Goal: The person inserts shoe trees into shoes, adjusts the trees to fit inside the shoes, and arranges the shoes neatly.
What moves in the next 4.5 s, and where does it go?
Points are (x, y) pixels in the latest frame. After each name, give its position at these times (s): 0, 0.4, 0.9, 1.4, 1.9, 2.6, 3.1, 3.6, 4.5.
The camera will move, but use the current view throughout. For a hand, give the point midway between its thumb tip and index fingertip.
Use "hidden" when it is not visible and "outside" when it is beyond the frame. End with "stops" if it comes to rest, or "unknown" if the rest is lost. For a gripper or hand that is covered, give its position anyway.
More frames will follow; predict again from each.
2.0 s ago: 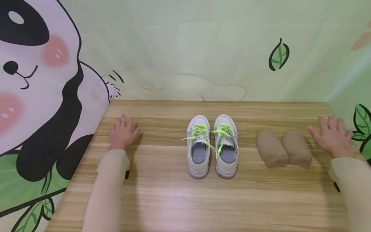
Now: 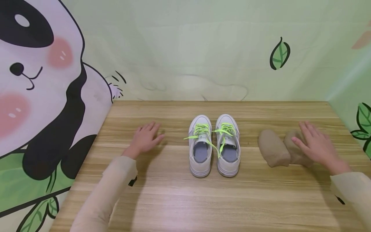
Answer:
left hand: (162, 128) (166, 130) (171, 131) (179, 132) (185, 134) (193, 138) (194, 139) (196, 140) (198, 139)
right hand: (286, 129) (285, 131) (283, 133) (280, 134) (277, 137) (273, 141) (271, 143) (268, 147) (268, 152)

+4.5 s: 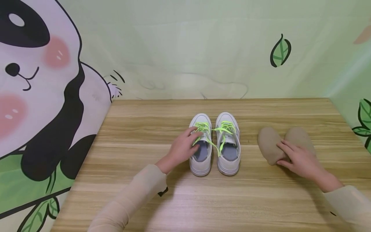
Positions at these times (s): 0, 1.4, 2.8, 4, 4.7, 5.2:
tan shoe tree: (272, 146) (272, 147) (270, 139) (239, 150) (217, 164) (206, 163)
left hand: (198, 138) (195, 135) (195, 132) stops
right hand: (268, 150) (266, 151) (265, 145) (239, 154) (219, 164) (210, 163)

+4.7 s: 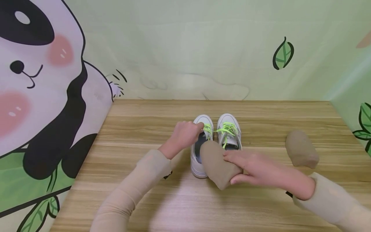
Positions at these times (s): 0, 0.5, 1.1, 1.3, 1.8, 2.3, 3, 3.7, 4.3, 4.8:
tan shoe tree: (219, 165) (208, 164) (206, 158) (205, 159) (206, 157) (204, 157) stops
right hand: (222, 166) (213, 164) (208, 158) (207, 160) (208, 158) (206, 161) (204, 162) (203, 162) (203, 161) (204, 159)

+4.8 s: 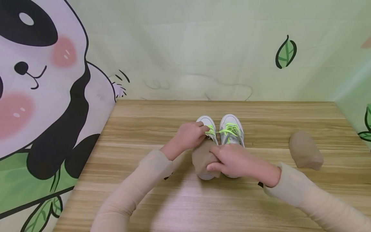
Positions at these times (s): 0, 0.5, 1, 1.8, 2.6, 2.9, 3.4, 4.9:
tan shoe tree: (205, 159) (205, 157) (205, 157) (205, 156) (206, 150) stops
left hand: (201, 132) (196, 134) (197, 134) (197, 135) (197, 137) (197, 137) (196, 136) (193, 140)
right hand: (207, 160) (208, 159) (204, 157) (203, 155) (204, 147) (204, 146) (204, 147) (204, 142)

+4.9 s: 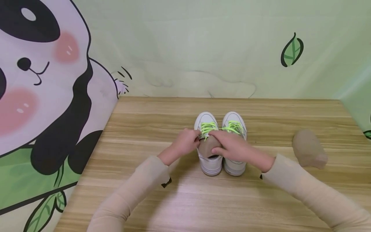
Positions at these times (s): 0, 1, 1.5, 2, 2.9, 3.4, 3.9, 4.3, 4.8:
left hand: (195, 138) (197, 134) stops

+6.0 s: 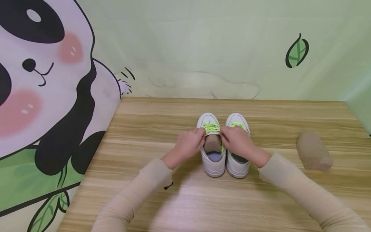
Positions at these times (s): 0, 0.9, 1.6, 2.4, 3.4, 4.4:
right hand: (217, 134) (211, 136) (207, 137) (207, 136) (218, 146) (212, 151)

